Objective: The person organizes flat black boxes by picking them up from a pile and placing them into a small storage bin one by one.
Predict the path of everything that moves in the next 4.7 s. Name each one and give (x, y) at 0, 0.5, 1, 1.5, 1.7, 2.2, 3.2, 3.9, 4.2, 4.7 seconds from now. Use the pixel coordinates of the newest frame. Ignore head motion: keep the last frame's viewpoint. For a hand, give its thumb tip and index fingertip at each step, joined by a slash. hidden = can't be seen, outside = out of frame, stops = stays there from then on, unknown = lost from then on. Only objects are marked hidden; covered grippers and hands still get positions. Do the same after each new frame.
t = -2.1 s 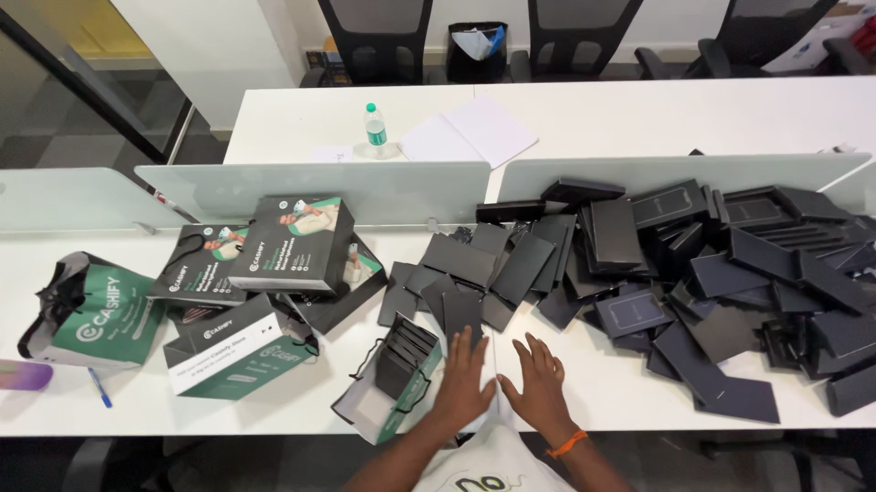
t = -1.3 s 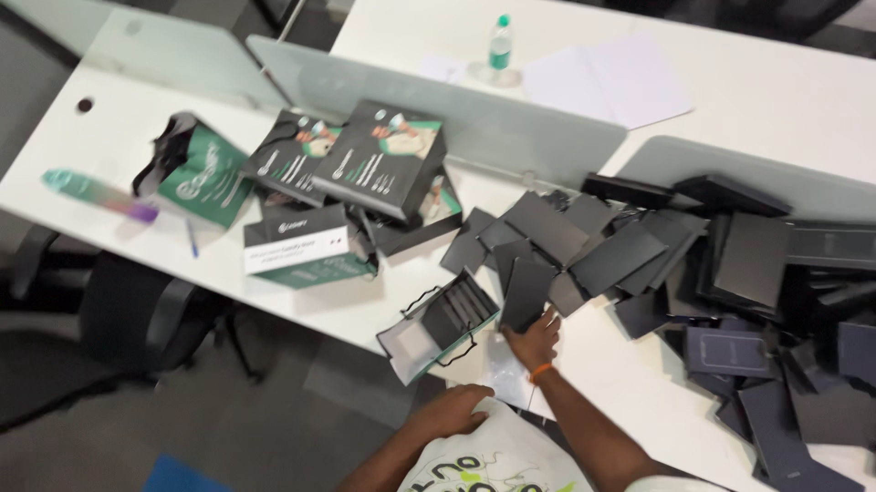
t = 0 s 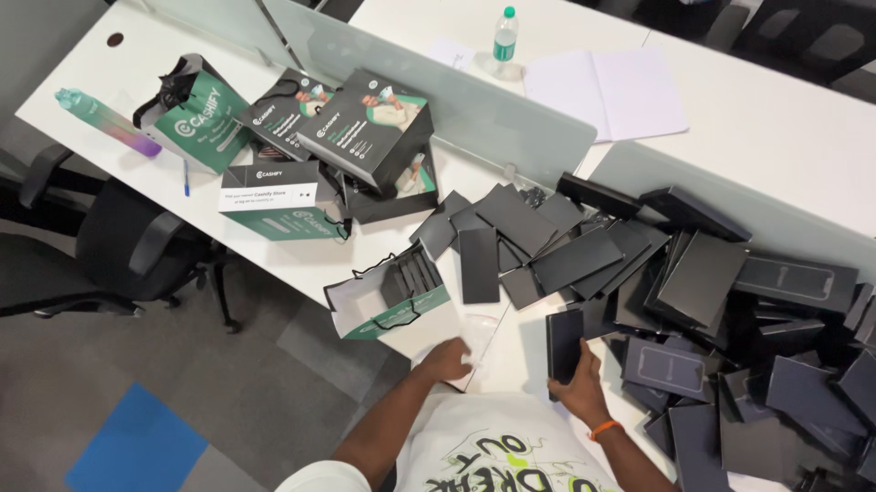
flat black phone box: (564, 348) (561, 344) (530, 341) (533, 377) (539, 381) (562, 381) (537, 328) (453, 281) (416, 271) (388, 275)
small green paper bag with black handles: (387, 294) (387, 294) (387, 294) (387, 294) (387, 294) (387, 294) (387, 294) (387, 294) (406, 303) (421, 314)
clear plastic wrapper: (474, 343) (453, 214) stops
left hand: (473, 365)/(471, 347) (531, 316)/(501, 267) (538, 354)/(513, 287) (533, 354)/(525, 299) (536, 349)/(533, 299) (554, 392)/(560, 372) (469, 316)/(489, 323) (415, 306)/(429, 324) (378, 301)/(381, 299) (383, 307)/(382, 278)
right hand: (548, 380)/(586, 338) (551, 373)/(566, 324) (541, 381)/(548, 323) (560, 366)/(562, 332) (559, 355)/(560, 320) (584, 336)/(575, 320) (595, 324)/(592, 309) (507, 287)/(506, 244) (465, 268)/(468, 239) (423, 275)/(427, 248)

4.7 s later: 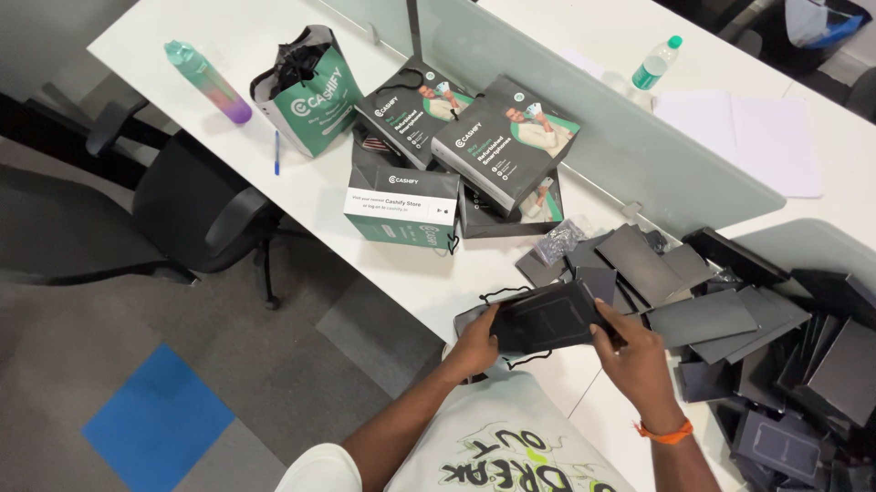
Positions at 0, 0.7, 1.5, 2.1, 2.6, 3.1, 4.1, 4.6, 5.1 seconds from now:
flat black phone box: (545, 318) (526, 327) (525, 330) (524, 329) (524, 326) hidden hidden hidden hidden
flat black phone box: (701, 318) (701, 318) (701, 318) (701, 318) (701, 318) (701, 318) (693, 318) (670, 386) (699, 406)
small green paper bag with black handles: (500, 336) (524, 330) (523, 327) (523, 326) (520, 323) (501, 314) (508, 326) stops
left hand: (495, 337)/(494, 304) (502, 345)/(501, 303) (526, 362)/(512, 306) (525, 356)/(507, 314) (524, 354)/(510, 310) (491, 328)/(496, 322) (585, 435)/(583, 424) (697, 436)/(642, 360) (687, 419)/(699, 412)
right hand: (594, 328)/(600, 300) (534, 349)/(541, 327) (534, 352)/(538, 335) (534, 350)/(540, 334) (532, 353)/(541, 335) (598, 387)/(606, 382) (656, 344)/(658, 329) (683, 443)/(679, 427) (743, 456)/(751, 445)

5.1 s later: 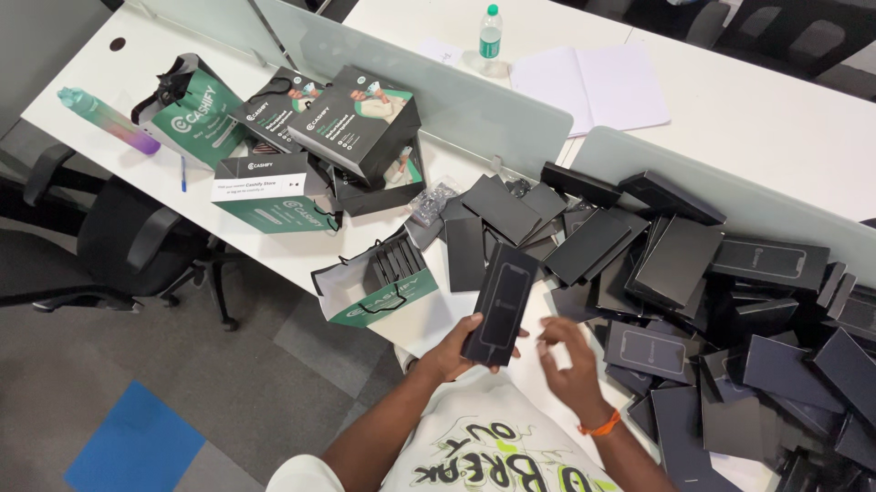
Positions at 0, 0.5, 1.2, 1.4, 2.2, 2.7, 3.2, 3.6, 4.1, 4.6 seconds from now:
flat black phone box: (501, 306) (518, 329) (525, 301) (524, 298) (516, 298) (499, 292) (399, 286) (359, 255) (342, 225) (326, 247)
small green paper bag with black handles: (375, 280) (375, 280) (375, 280) (375, 280) (375, 280) (375, 280) (375, 280) (375, 280) (379, 280) (393, 280)
left hand: (483, 316)/(517, 316) (479, 324)/(521, 339) (510, 351)/(495, 293) (506, 345)/(490, 290) (504, 345)/(488, 290) (494, 344)/(476, 288) (405, 315)/(427, 309) (364, 280)/(380, 285) (365, 304)/(373, 286) (379, 320)/(362, 261)
right hand: (538, 343)/(541, 331) (561, 307)/(558, 290) (563, 304)/(561, 282) (556, 307)/(560, 278) (559, 303)/(559, 282) (540, 303)/(548, 272) (466, 276)/(466, 246) (440, 254)/(446, 232) (445, 248)/(451, 226) (411, 267)/(414, 239)

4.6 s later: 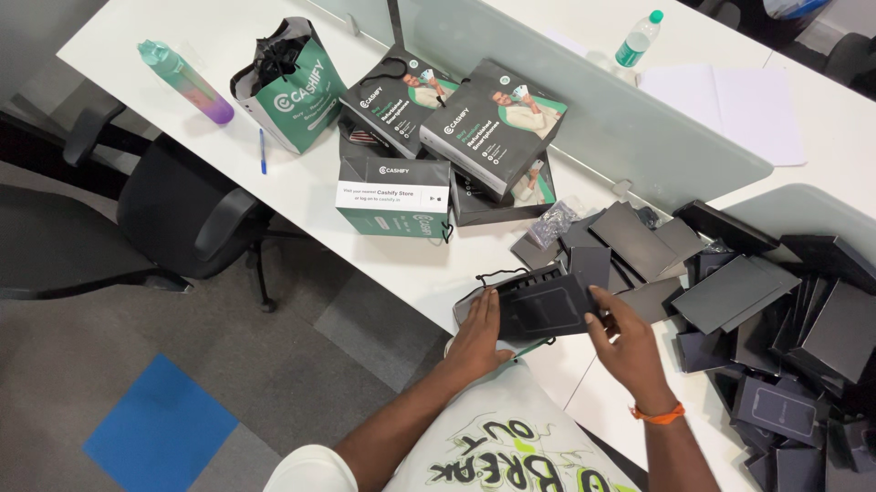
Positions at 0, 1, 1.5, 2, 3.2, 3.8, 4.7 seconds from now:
flat black phone box: (545, 307) (517, 312) (517, 312) (513, 311) hidden hidden hidden
left hand: (511, 357)/(491, 291) (511, 345)/(500, 283) (512, 342)/(505, 286) (510, 341)/(497, 282) (507, 337)/(495, 281) (490, 320)/(489, 281) (513, 328)/(494, 277)
right hand: (587, 317)/(592, 287) (516, 336)/(528, 318) (518, 337)/(527, 319) (520, 336)/(530, 314) (568, 345)/(577, 330) (616, 368)/(625, 353) (664, 420)/(663, 409)

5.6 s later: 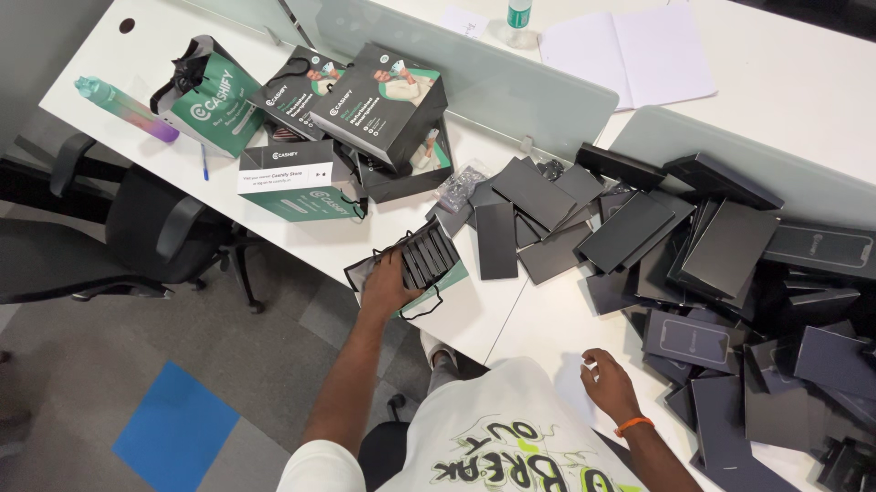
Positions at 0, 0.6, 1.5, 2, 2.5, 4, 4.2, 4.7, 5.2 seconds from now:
flat black phone box: (497, 241) (497, 241) (498, 237) (494, 252) (489, 262) (511, 293) (512, 296) (504, 303) (495, 301)
left hand: (422, 295)/(395, 247) (410, 281)/(392, 256) (397, 349)/(397, 350) (384, 322)/(386, 320) (442, 331)/(439, 273) (483, 348)/(430, 284) (485, 350)/(442, 284) (472, 321)/(440, 281) (471, 325)/(431, 284)
right hand: (583, 369)/(586, 358) (563, 352)/(565, 340) (484, 277)/(514, 258) (485, 293)/(515, 261) (463, 317)/(491, 260) (574, 285)/(568, 259) (578, 286)/(568, 263) (561, 307)/(561, 278) (555, 304)/(554, 276)

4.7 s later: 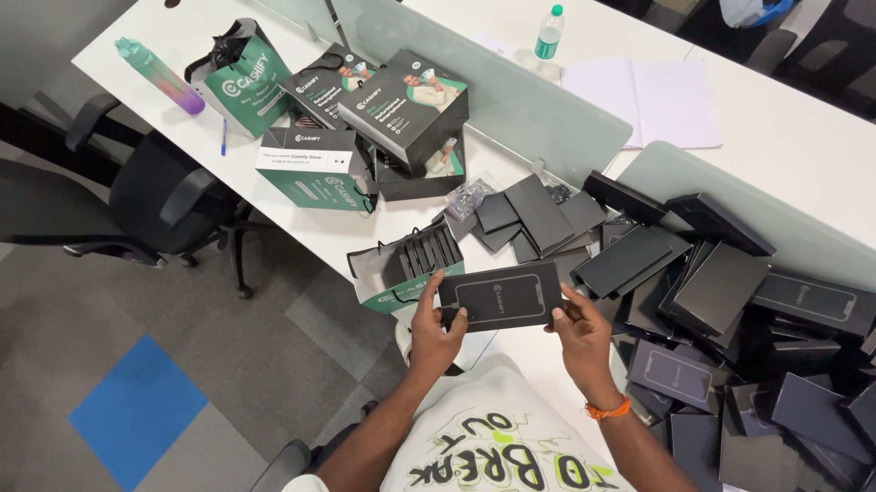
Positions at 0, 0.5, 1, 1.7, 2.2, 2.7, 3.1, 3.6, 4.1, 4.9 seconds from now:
flat black phone box: (501, 298) (494, 295) (467, 277) (414, 243) (391, 258) (393, 259) (393, 257) (393, 257) hidden hidden
left hand: (467, 314)/(441, 272) (466, 316)/(434, 271) (418, 300)/(403, 268) (408, 314)/(407, 291) (407, 315)/(408, 294) (407, 316)/(408, 295) (406, 304)/(406, 287) (434, 299)/(439, 285) (455, 360)/(457, 337) (446, 353)/(453, 324)
right hand: (554, 312)/(557, 284) (549, 308)/(552, 282) (521, 286)/(526, 260) (456, 252)/(459, 227) (424, 268)/(425, 248) (423, 275)/(412, 260) (426, 277)/(421, 265) (461, 304)/(462, 298) (534, 384)/(542, 354) (540, 404)/(557, 377)

